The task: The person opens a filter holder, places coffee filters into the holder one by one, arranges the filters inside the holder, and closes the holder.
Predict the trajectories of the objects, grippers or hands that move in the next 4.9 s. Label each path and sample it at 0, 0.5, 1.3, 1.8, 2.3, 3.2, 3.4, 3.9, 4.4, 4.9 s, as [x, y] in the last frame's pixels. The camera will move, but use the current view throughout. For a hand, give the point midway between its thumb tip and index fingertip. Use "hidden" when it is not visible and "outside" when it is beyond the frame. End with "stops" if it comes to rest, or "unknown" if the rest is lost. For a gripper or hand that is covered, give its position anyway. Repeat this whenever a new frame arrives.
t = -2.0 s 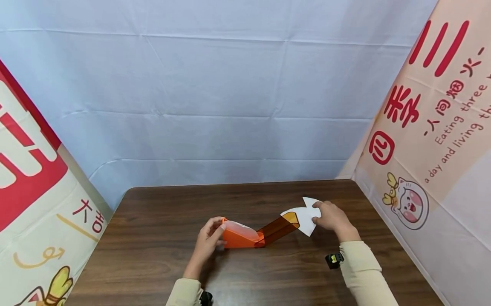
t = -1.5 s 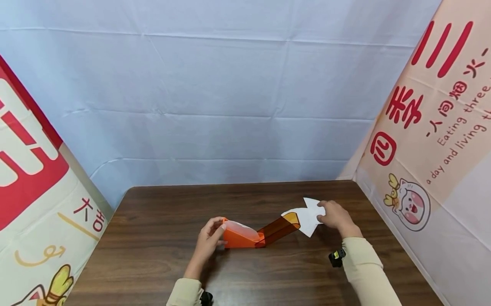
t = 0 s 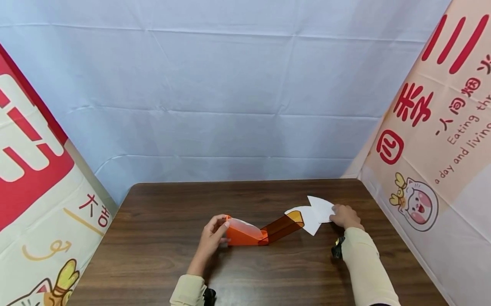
white paper coffee filter: [322, 208] [323, 208] [322, 202] [319, 205] [314, 198] [307, 194] [302, 193] [288, 196] [276, 204] [267, 208]
right hand: [339, 212] [340, 217] [341, 205] [338, 206] [336, 198] [330, 197] [326, 196] [313, 197] [300, 203] [291, 206]

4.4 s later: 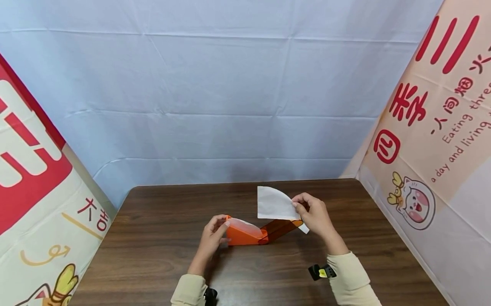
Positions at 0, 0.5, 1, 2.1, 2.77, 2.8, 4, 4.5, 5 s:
white paper coffee filter: [275, 205] [266, 209] [260, 212] [260, 208] [256, 212] [256, 212] [252, 217] [249, 219] [246, 223]
right hand: [299, 203] [289, 207] [282, 209] [283, 206] [279, 208] [279, 208] [275, 213] [272, 217] [268, 221]

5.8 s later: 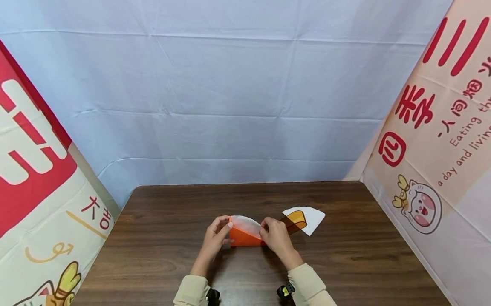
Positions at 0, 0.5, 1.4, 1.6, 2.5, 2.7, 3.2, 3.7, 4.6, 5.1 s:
right hand: [268, 228] [266, 232] [263, 227] [264, 230] [280, 220] [286, 216] [295, 213] [303, 210] [309, 207] [307, 209]

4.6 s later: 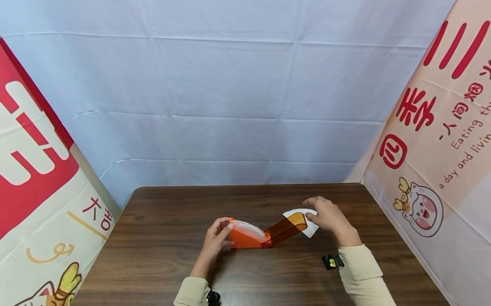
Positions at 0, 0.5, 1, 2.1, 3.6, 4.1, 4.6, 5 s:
white paper coffee filter: [305, 221] [303, 221] [303, 220] [302, 220] [304, 226] [299, 218] [299, 212] [299, 206]
right hand: [309, 209] [308, 211] [307, 212] [311, 214] [317, 216] [314, 211] [313, 207] [314, 203]

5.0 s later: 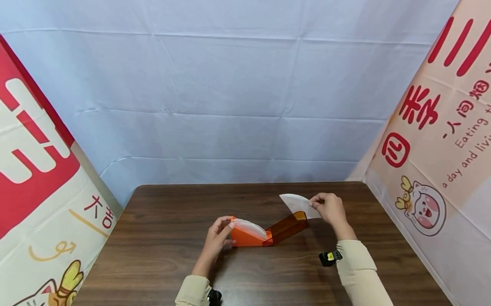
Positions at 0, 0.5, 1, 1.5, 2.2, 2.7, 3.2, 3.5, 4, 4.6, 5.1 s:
white paper coffee filter: [301, 206] [301, 202] [300, 202] [293, 198] [277, 205] [270, 209] [266, 214] [264, 217] [260, 219] [255, 220] [253, 223]
right hand: [316, 202] [317, 199] [318, 201] [314, 199] [300, 203] [293, 207] [288, 211] [285, 214] [281, 217] [277, 221] [275, 224]

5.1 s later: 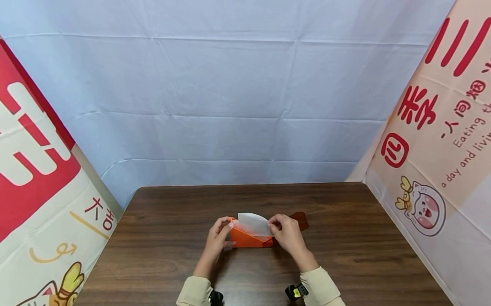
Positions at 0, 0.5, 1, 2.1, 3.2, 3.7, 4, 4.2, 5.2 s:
right hand: [275, 225] [270, 229] [267, 232] [265, 232] [287, 228] [297, 224] [303, 221] stops

